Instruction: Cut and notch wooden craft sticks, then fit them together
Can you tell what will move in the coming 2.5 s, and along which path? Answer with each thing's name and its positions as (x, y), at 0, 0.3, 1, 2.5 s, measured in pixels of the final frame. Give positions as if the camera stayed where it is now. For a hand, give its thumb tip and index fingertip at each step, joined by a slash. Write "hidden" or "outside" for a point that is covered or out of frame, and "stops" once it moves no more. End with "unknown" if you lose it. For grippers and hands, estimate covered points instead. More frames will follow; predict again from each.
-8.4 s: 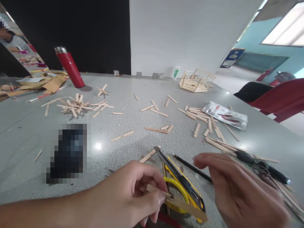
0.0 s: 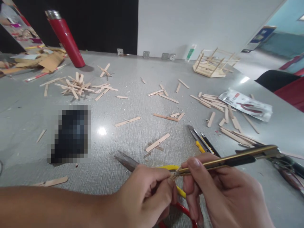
notched wooden craft stick: (174, 177) (173, 177) (173, 176) (174, 168)
slim yellow utility knife with black grip: (228, 161) (212, 158) (234, 166) (215, 166)
left hand: (181, 177)/(169, 203) (178, 179)/(168, 206) (178, 180)/(172, 206) (172, 170)/(171, 201)
right hand: (184, 160)/(186, 186) (179, 157)/(184, 187) (186, 157)/(184, 179) (184, 159)/(184, 184)

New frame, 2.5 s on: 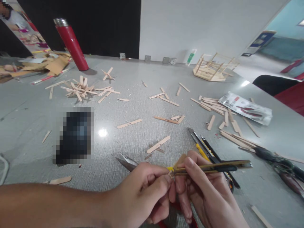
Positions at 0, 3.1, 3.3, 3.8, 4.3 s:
notched wooden craft stick: (175, 170) (187, 174) (183, 168) (179, 153) (172, 178)
slim yellow utility knife with black grip: (214, 168) hidden (261, 173) (253, 154) (255, 177)
left hand: (173, 172)/(171, 201) (167, 185)/(183, 184) (166, 179)/(172, 182) (157, 164)/(168, 159) (153, 157)/(161, 158)

